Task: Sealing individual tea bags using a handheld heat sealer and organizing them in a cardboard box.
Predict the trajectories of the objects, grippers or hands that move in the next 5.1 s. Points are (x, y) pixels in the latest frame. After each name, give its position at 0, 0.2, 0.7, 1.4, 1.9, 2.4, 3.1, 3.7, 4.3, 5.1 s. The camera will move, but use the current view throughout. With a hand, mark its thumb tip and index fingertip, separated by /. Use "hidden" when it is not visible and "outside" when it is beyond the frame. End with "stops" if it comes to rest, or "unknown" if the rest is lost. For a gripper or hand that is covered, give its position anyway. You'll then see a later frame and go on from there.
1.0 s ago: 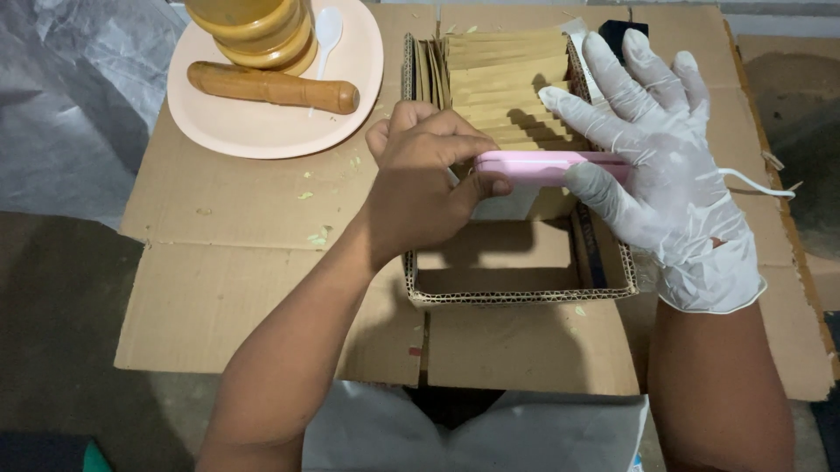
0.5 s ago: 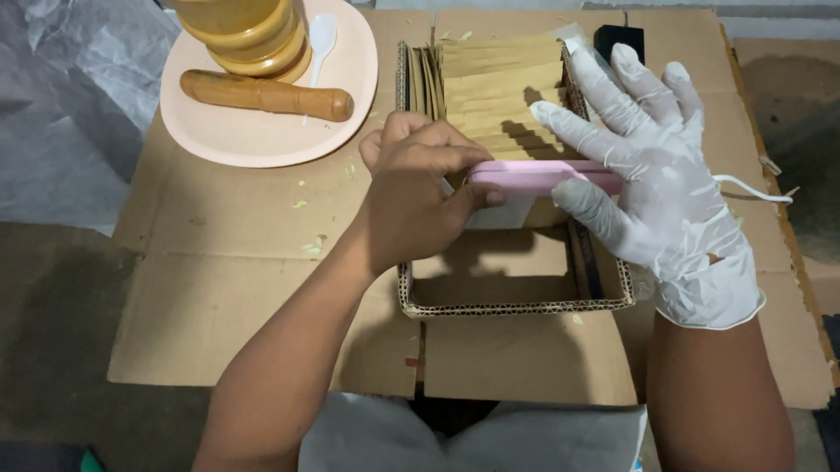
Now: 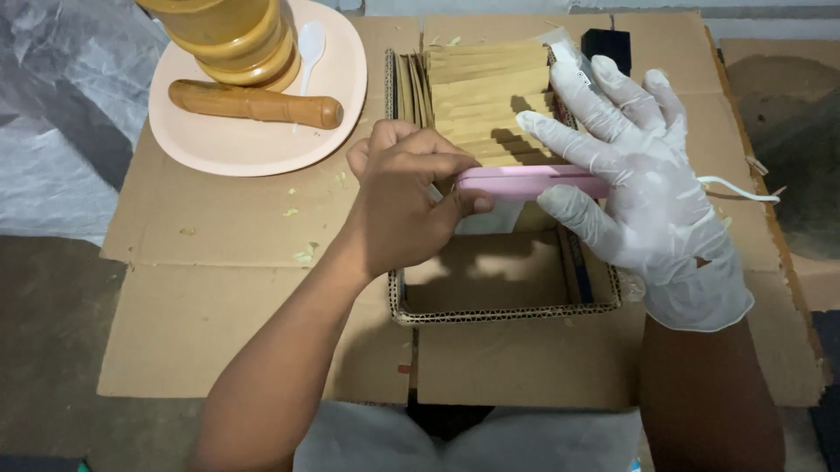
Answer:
left hand: (493, 200)/(479, 174) (493, 200)/(482, 179) (492, 198)/(479, 173) (484, 190)/(482, 191) (490, 192)/(483, 185) (486, 193)/(484, 183) (483, 196)/(476, 198) (481, 196)/(485, 172) (486, 198)/(493, 168) (485, 206)/(495, 184)
right hand: (543, 193)/(522, 120) (539, 193)/(522, 120) (535, 196)/(521, 122) (526, 203)/(520, 124) (525, 202)/(517, 126) (532, 194)/(519, 126) (524, 199)/(517, 123) (523, 197)/(517, 124) (522, 199)/(517, 123) (527, 207)/(534, 169)

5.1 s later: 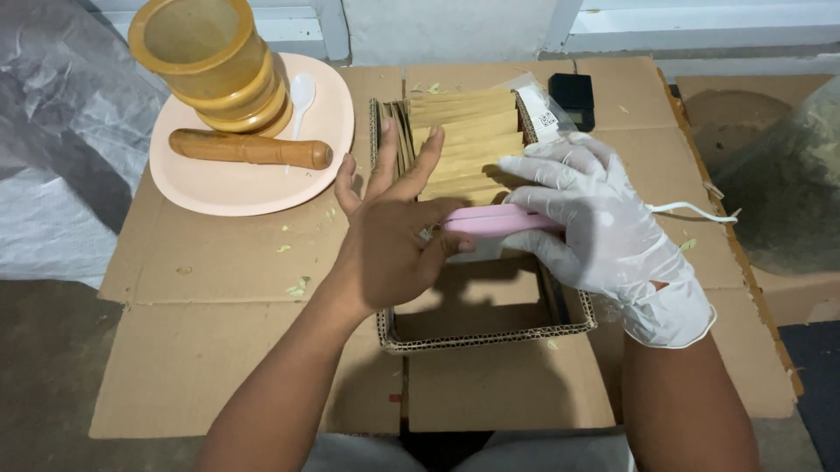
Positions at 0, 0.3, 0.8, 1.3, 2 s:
pink handheld heat sealer: (507, 219) (506, 218) (504, 218) (508, 220) (593, 208)
left hand: (464, 238)/(473, 218) (469, 231)/(474, 224) (470, 232)/(469, 221) (477, 247)/(459, 191) (522, 215)/(531, 149)
right hand: (503, 238)/(508, 204) (500, 242)/(506, 202) (501, 243)/(503, 200) (505, 245)/(506, 195) (625, 243)/(595, 165)

